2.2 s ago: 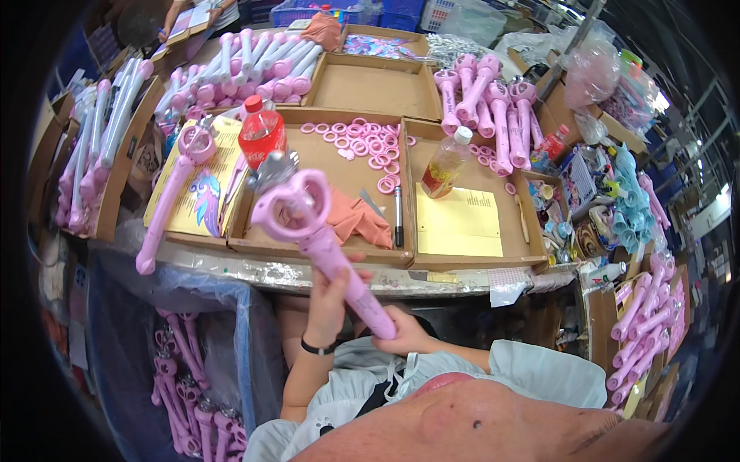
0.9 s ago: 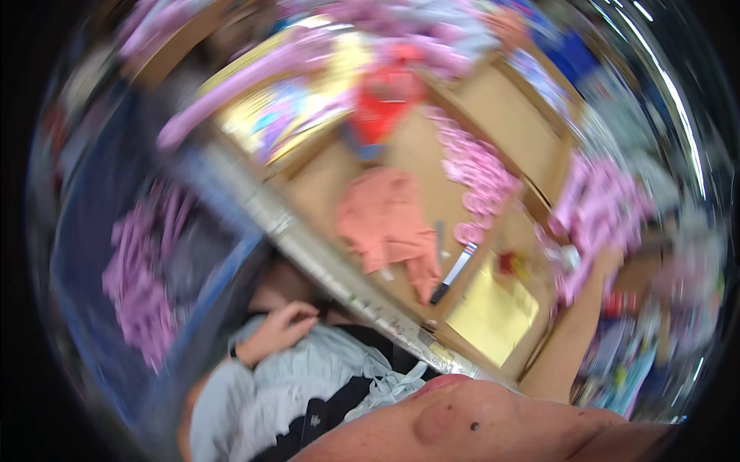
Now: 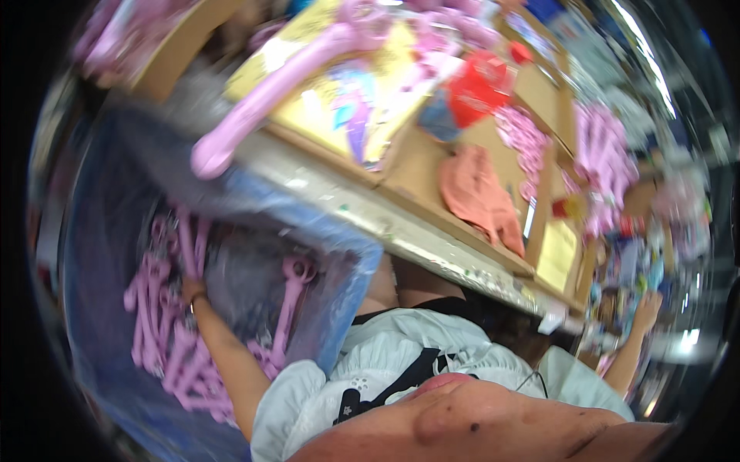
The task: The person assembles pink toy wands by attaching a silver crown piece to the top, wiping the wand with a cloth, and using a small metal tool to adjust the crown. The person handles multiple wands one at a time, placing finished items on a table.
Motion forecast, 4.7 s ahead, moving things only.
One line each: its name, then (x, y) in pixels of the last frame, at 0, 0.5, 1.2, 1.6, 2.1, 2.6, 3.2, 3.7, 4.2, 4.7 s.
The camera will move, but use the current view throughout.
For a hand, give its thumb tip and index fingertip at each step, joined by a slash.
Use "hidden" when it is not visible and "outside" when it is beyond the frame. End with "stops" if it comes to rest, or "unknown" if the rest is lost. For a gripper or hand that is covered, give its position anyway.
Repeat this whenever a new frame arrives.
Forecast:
pink toy wand with silver crown: (187, 247) (178, 251) (454, 186) (496, 237) (508, 236) (391, 282) (391, 292) (418, 304) (449, 325) (461, 315)
salmon-orange cloth: (478, 196) (471, 190) (546, 191) (497, 204) (437, 297) (442, 300) (440, 305) (465, 266) (482, 243) (482, 252)
left hand: (199, 275)/(189, 275) (190, 278)/(193, 280) (425, 326)/(416, 295) (456, 322)/(452, 295) (450, 336)/(453, 306) (372, 288)/(382, 237) (334, 346)/(382, 251) (458, 283)/(433, 242) (482, 312)/(463, 268) (486, 324)/(453, 269)
right hand: (649, 293)/(652, 291) (507, 211)/(508, 197) (586, 207)/(581, 200) (534, 211)/(518, 197) (487, 304)/(476, 263) (446, 342)/(441, 303) (441, 346)/(436, 317) (455, 300)/(455, 285) (518, 259)/(496, 236) (514, 292)/(497, 234)

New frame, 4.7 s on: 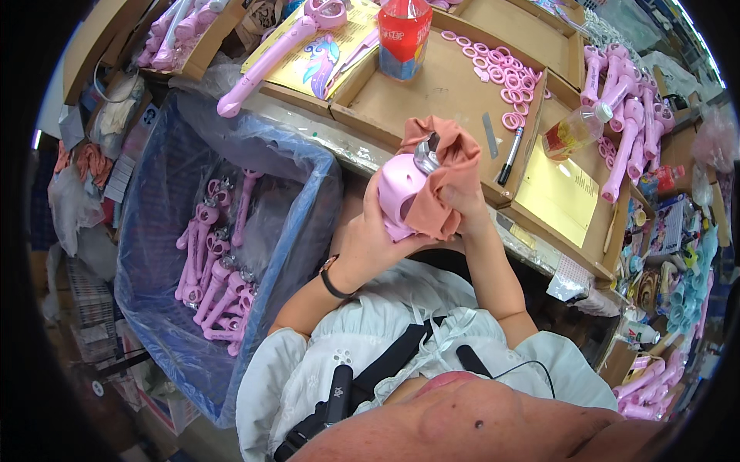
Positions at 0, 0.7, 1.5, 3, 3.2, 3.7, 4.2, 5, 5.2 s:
pink toy wand with silver crown: (395, 219) (378, 229) (298, 215) stops
salmon-orange cloth: (445, 173) (460, 193) (430, 104) stops
left hand: (426, 235)/(386, 172) (399, 230)/(386, 177) (257, 228)/(301, 177) (244, 217)/(275, 169) (246, 215)/(277, 168) (249, 216)/(280, 168) (251, 220)/(278, 169) stops
right hand: (447, 194)/(437, 141) (443, 194)/(420, 170) (575, 176)/(582, 166) (578, 184)/(584, 176) (576, 187)/(585, 178) (575, 183)/(585, 175) (581, 185)/(584, 174) stops

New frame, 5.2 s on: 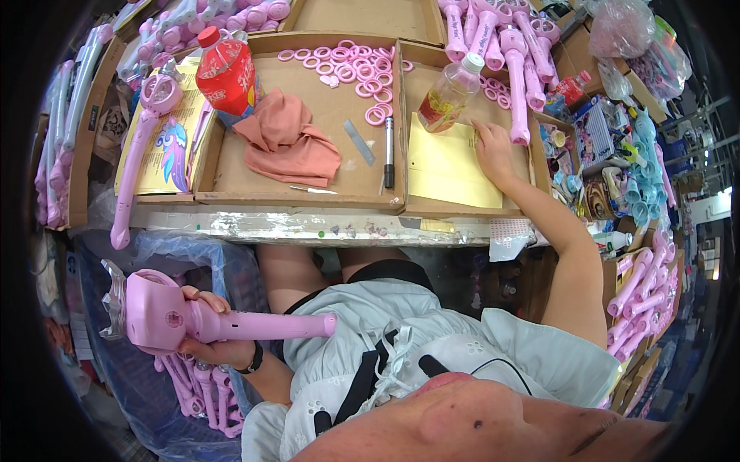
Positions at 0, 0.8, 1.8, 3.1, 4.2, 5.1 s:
pink toy wand with silver crown: (217, 325) (219, 325) (210, 330) (244, 294) (245, 292) (239, 170)
clear label sticker with black text: (475, 140) (479, 138) (492, 141) (306, 245) (307, 244) (292, 217)
left hand: (182, 355)/(179, 289) (183, 354)/(180, 290) (171, 372)/(163, 306) (230, 317)/(222, 281) (237, 316)/(218, 285) (223, 231)/(210, 202)
right hand: (482, 139)/(477, 125) (484, 141)/(482, 119) (500, 127)/(499, 123) (321, 234)/(325, 226) (321, 234)/(328, 226) (307, 268)/(310, 237)

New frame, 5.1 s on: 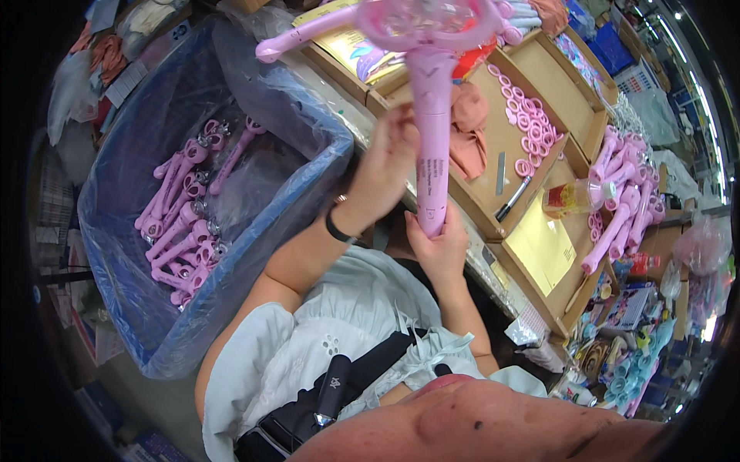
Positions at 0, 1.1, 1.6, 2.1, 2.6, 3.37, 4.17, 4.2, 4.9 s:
pink toy wand with silver crown: (431, 110) (402, 167) (373, 157) (351, 165) (370, 168) (401, 188) (389, 185) (389, 185) (373, 174)
clear label sticker with black text: (432, 176) (400, 227) (382, 214) (361, 224) (380, 230) (406, 241) (399, 241) (399, 241) (392, 234)
left hand: (410, 133)/(406, 106) (414, 157)/(412, 145) (331, 122)/(390, 117) (301, 112)/(382, 99) (323, 119)/(390, 122) (408, 167)/(408, 152) (398, 175)/(400, 143) (400, 180)/(401, 148) (353, 158)/(388, 138)
right hand: (409, 218)/(430, 200) (388, 268)/(401, 239) (466, 380)/(445, 373) (472, 379)/(448, 369) (471, 371)/(448, 366) (385, 261)/(402, 230) (380, 259)/(401, 227) (381, 259)/(402, 228) (372, 259)/(390, 227)

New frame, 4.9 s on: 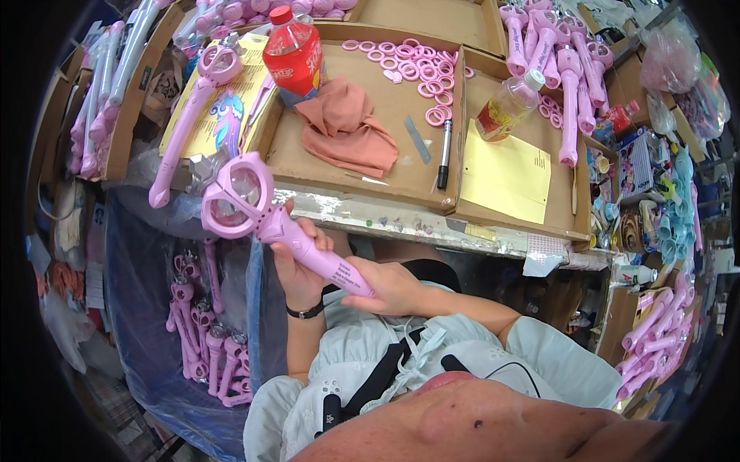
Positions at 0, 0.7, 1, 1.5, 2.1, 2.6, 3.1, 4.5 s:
pink toy wand with silver crown: (295, 240) (291, 215) (281, 219) (285, 237) (311, 251) (309, 256) (304, 253) (315, 249)
small thin metal tool: (367, 179) (357, 180) (369, 173) (291, 222) (345, 226) (349, 227) (345, 228) (357, 245)
clear label sticker with black text: (347, 277) (337, 250) (322, 262) (324, 291) hidden hidden hidden hidden
left hand: (263, 250)/(286, 199) (245, 221)/(292, 183) (242, 224)/(283, 192) (249, 234)/(274, 204) (316, 239)/(289, 206) (321, 247)/(286, 210) (288, 231)/(287, 206) (334, 262)/(276, 222)
right hand: (350, 304)/(346, 267) (371, 187)/(384, 187) (378, 181)/(376, 170) (319, 226)/(308, 216) (360, 230)/(360, 220) (359, 229)/(360, 222) (357, 231)/(360, 227) (362, 244)/(360, 245)

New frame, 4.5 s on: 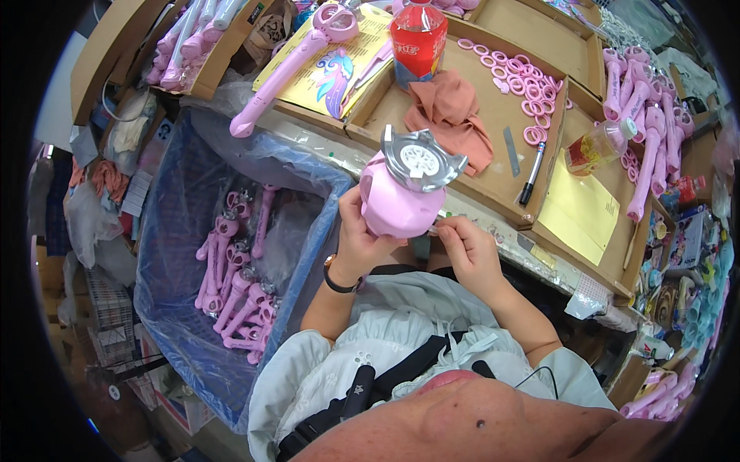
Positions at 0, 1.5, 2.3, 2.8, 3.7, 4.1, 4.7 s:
pink toy wand with silver crown: (395, 222) (636, 124) (664, 102) hidden hidden hidden hidden
pink toy wand with silver crown: hidden hidden hidden hidden (231, 343) (188, 315) (434, 191)
salmon-orange cloth: (450, 119) (450, 119) (450, 119) (450, 119) (450, 119) (445, 118) (490, 159)
small thin metal tool: (432, 231) (517, 166) stops
left hand: (410, 239)/(365, 185) (422, 237)/(428, 216) (439, 261)/(434, 241) (248, 270)/(256, 262) (247, 349)/(239, 338) (194, 326)/(192, 306) (450, 220)/(440, 187)
right hand: (441, 231)/(438, 232) (602, 227)/(606, 202) (644, 99)/(653, 102) (636, 109)/(646, 110) (596, 169)/(598, 164) (458, 122)/(461, 110) (467, 160)/(466, 150)

